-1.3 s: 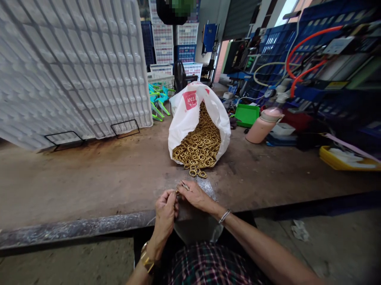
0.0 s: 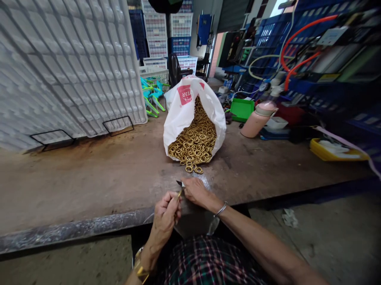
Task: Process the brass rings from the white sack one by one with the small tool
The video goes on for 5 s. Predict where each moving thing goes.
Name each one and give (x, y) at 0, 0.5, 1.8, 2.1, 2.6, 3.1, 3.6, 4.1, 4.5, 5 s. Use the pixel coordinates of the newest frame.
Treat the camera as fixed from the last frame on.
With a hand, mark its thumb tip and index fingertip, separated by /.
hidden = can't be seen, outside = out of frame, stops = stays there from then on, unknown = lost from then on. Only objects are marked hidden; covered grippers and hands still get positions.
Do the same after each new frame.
small trimming knife: (181, 184) (189, 171) (185, 184) (186, 180) (186, 181) (188, 179) (182, 188) (181, 187) (194, 171) (194, 171)
small bunch of brass rings: (176, 219) (169, 210) hidden hidden hidden (174, 205) (174, 205) (184, 219) (190, 229) hidden
brass ring: (189, 169) (186, 171) (179, 186) (179, 184) (179, 182) (180, 184) (179, 183) (178, 189) hidden hidden
left hand: (177, 193)/(179, 200) (174, 192)/(172, 192) (176, 185)/(175, 190) (177, 186)/(178, 190) (178, 185)/(180, 188) (179, 186)/(179, 192) (178, 186)/(176, 192) (179, 193)/(178, 202) (191, 230)/(187, 238) unknown
right hand: (187, 189)/(183, 187) (192, 173)/(191, 169) (180, 185)/(179, 185) (179, 181)/(181, 189) (178, 183)/(178, 186) (180, 181)/(179, 187) (185, 192)/(179, 191) (187, 191)/(182, 189) (195, 174)/(194, 169) (198, 173)/(194, 169)

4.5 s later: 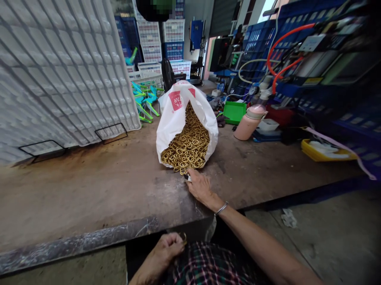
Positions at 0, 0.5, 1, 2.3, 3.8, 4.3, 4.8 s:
small trimming knife: (188, 177) (188, 177) (189, 179) (197, 180) (188, 195) (185, 202) (181, 204)
brass ring: hidden hidden (182, 174) (185, 186) (181, 204) (179, 202) (178, 201)
right hand: (188, 181)/(187, 175) (191, 179)/(188, 175) (192, 179)/(188, 176) (188, 184)/(190, 184) (180, 197)/(183, 205) (183, 202)/(179, 203) (185, 205)/(179, 203)

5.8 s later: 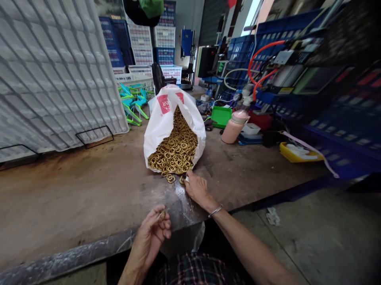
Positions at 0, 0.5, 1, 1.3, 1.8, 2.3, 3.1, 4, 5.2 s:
small trimming knife: (186, 179) (174, 191) (171, 194) (170, 195) (172, 194) (171, 195) (173, 193) (173, 193) (166, 199)
brass ring: (183, 180) (167, 194) (161, 198) (160, 198) (161, 199) (160, 199) (163, 200) (162, 200) (160, 202)
left hand: (162, 213)/(163, 211) (162, 197)/(162, 197) (162, 199)/(164, 200) (161, 201)/(164, 200) (159, 199)/(161, 201) (156, 199)/(157, 200) (161, 200)/(163, 204) (160, 201)/(161, 206) (159, 204)/(161, 212)
right hand: (187, 180)/(188, 175) (173, 194)/(169, 190) (163, 194)/(163, 197) (163, 194)/(164, 200) (165, 195)/(163, 202) (167, 195)/(167, 202) (164, 194)/(165, 200) (166, 193)/(165, 200) (170, 201)/(167, 201)

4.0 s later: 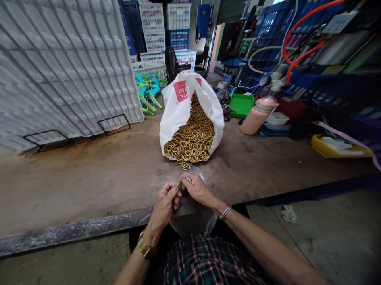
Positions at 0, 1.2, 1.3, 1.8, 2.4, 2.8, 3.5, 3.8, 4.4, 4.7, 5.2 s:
small trimming knife: (189, 180) (182, 185) (181, 181) (184, 183) (183, 184) (184, 182) (185, 179) (186, 179) (182, 191) (182, 183) (186, 169)
brass ring: (179, 184) (178, 186) (179, 189) (174, 191) (175, 193) (173, 192) (175, 190) (176, 191) (175, 190) (183, 198) (176, 200)
left hand: (178, 185)/(178, 190) (177, 188)/(178, 195) (177, 189)/(177, 195) (172, 187)/(171, 193) (174, 189)/(174, 193) (174, 190)/(173, 191) (176, 191)/(175, 192) (176, 193)/(176, 194) (175, 191)/(172, 194) (183, 198)/(179, 200) (177, 197)/(179, 192)
right hand: (182, 179)/(181, 186) (186, 187)/(182, 187) (186, 184)/(183, 185) (178, 186)/(178, 192) (177, 184)/(175, 188) (175, 185)/(173, 185) (177, 182)/(174, 187) (178, 181)/(175, 186) (185, 194)/(178, 191) (187, 187)/(183, 184) (187, 170)/(185, 166)

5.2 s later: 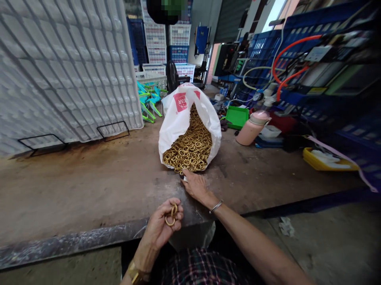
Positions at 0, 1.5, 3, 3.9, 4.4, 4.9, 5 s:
small trimming knife: (184, 178) (185, 189) (178, 201) (184, 177) (187, 188) (181, 193) (182, 192)
brass ring: (182, 173) (175, 200) (175, 197) (172, 208) hidden hidden hidden
brass ring: hidden (185, 176) (185, 176) (183, 173) (176, 191) (172, 197) (172, 200)
left hand: (175, 208)/(177, 202) (172, 198)/(174, 201) (174, 197)/(173, 203) (173, 201)/(173, 206) (170, 197)/(168, 198) (173, 198)/(173, 204) (173, 198)/(174, 204)
right hand: (185, 180)/(183, 175) (175, 193)/(178, 199) (183, 203)/(176, 202) (186, 180)/(187, 173) (179, 187)/(178, 189) (173, 193)/(175, 197) (174, 193)/(175, 198)

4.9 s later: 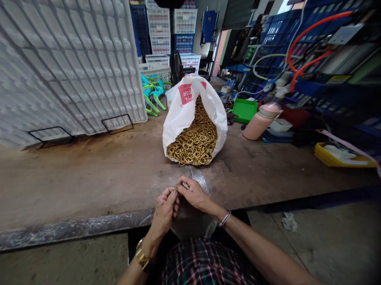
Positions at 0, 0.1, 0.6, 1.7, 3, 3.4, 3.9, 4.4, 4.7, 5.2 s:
small trimming knife: (185, 185) (186, 184) (184, 190) (182, 167) (186, 190) (185, 187) (183, 195) (182, 195) (182, 179) (180, 172)
brass ring: (177, 188) (177, 192) (177, 189) (172, 198) hidden hidden hidden hidden hidden hidden
brass ring: hidden hidden hidden hidden (177, 198) (177, 195) (179, 191) (179, 193) (182, 195) (168, 199)
left hand: (177, 190)/(177, 195) (177, 190)/(178, 196) (176, 190)/(175, 197) (172, 192)/(174, 192) (176, 198)/(178, 203) (175, 194)/(177, 201) (177, 191)/(177, 199) (179, 193)/(177, 201) (180, 196)/(181, 206) (170, 193)/(171, 194)
right hand: (178, 185)/(179, 189) (178, 185)/(179, 190) (182, 191)/(179, 193) (186, 168)/(182, 164) (178, 191)/(180, 199) (178, 189)/(180, 197) (185, 198)/(179, 199) (186, 198)/(181, 195) (187, 182)/(183, 177) (185, 173)/(183, 169)

